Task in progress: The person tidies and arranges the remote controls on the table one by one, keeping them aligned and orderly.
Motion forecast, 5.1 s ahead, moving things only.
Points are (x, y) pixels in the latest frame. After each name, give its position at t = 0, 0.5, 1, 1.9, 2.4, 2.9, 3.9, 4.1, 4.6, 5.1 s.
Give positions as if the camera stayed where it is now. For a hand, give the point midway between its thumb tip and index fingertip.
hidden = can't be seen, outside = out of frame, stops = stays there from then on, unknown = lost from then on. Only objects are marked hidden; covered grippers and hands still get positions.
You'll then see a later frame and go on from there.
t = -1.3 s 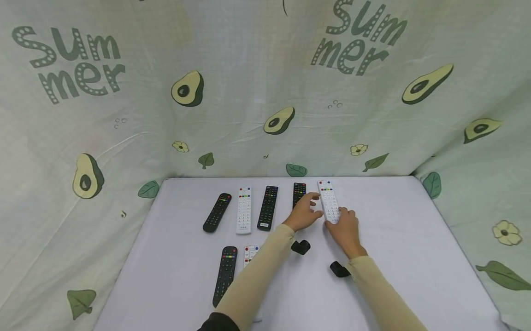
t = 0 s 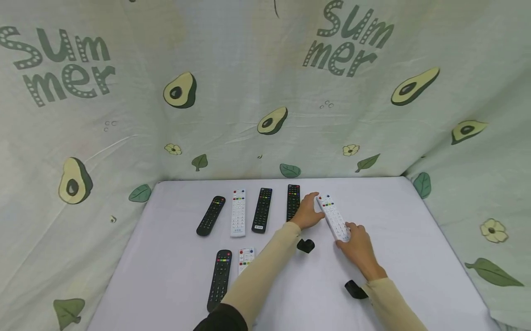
white remote control: (334, 218) (338, 218) (342, 221) (331, 226) (317, 239) (303, 250) (282, 269) (280, 271) (275, 274) (275, 275)
left hand: (324, 204) (326, 204) (328, 208) (317, 208) (306, 218) (294, 228) (275, 244) (274, 246) (271, 250) (271, 251)
right hand: (347, 236) (353, 236) (359, 240) (346, 249) (330, 261) (314, 274) (295, 295) (293, 297) (289, 300) (287, 301)

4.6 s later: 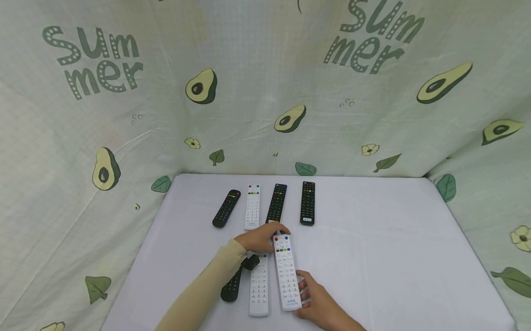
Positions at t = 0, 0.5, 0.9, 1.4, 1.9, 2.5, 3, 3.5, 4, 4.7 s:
left hand: (283, 247) (283, 249) (283, 250) (283, 252) (284, 252) (293, 230) (298, 211) (301, 193) (304, 187) (306, 186)
right hand: (299, 298) (297, 299) (295, 300) (294, 301) (296, 300) (313, 264) (320, 236) (318, 223) (312, 216) (315, 216)

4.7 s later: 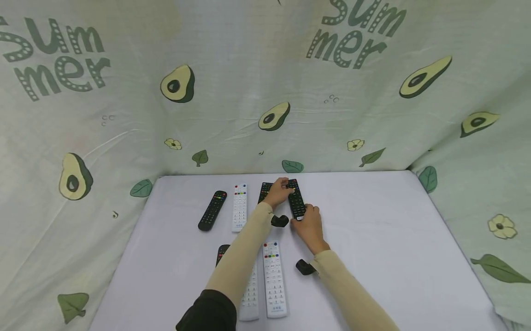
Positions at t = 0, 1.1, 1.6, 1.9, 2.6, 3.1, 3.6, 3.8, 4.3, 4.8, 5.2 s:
black remote control with white label: (296, 200) (303, 210) (302, 224) (301, 230) (303, 242) (304, 253) (301, 268) (300, 271) (298, 276) stops
left hand: (292, 184) (292, 191) (293, 204) (293, 210) (294, 220) (297, 229) (299, 242) (298, 246) (298, 251) stops
right hand: (303, 215) (313, 228) (314, 243) (314, 252) (314, 265) (314, 280) (312, 294) (310, 297) (309, 301) stops

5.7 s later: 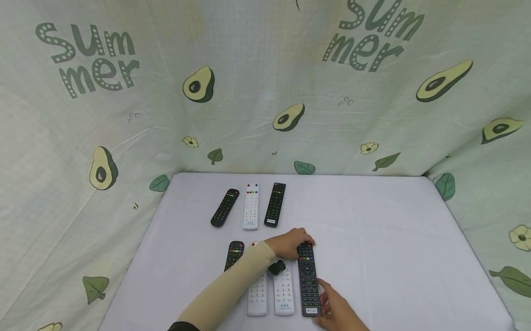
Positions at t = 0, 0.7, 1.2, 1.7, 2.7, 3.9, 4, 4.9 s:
black remote control with white label: (275, 204) (275, 204) (275, 204) (273, 202) (273, 204) (274, 203) (275, 204) (291, 206)
left hand: (308, 256) (301, 237) (281, 217) (274, 214) (274, 219) (273, 217) (274, 217) (287, 220)
right hand: (319, 307) (326, 283) (327, 256) (319, 232) (293, 192) (283, 187) (285, 187) (301, 188)

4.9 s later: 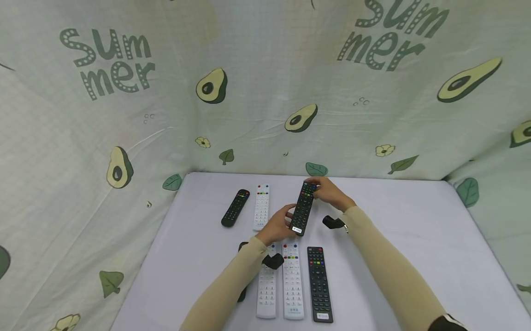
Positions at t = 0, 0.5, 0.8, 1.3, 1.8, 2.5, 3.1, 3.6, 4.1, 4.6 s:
black remote control with white label: (303, 209) (312, 216) (316, 220) (329, 231) (340, 240) (350, 258) (351, 270) (351, 275) (356, 282) (355, 283)
left hand: (299, 222) (308, 230) (314, 234) (326, 244) (338, 256) (350, 275) (352, 287) (357, 296) (362, 300) (362, 298)
right hand: (313, 190) (322, 196) (328, 199) (342, 209) (355, 217) (368, 236) (366, 247) (365, 251) (365, 256) (365, 256)

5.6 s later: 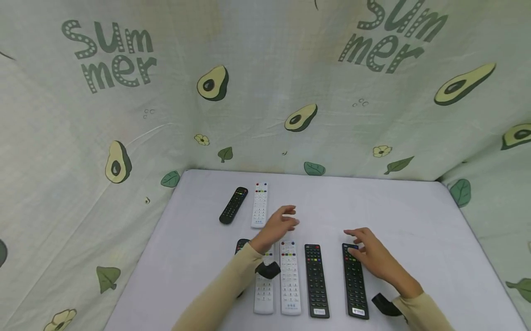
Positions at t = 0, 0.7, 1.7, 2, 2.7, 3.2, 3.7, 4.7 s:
white remote control: (260, 204) (260, 204) (260, 204) (260, 204) (259, 206) (259, 205) (262, 204) (298, 208)
left hand: (299, 216) (258, 185) (259, 175) (259, 175) (261, 179) (261, 180) (259, 178) (284, 185)
right hand: (351, 244) (307, 234) (270, 221) (268, 221) (257, 223) (257, 221) (264, 219) (306, 226)

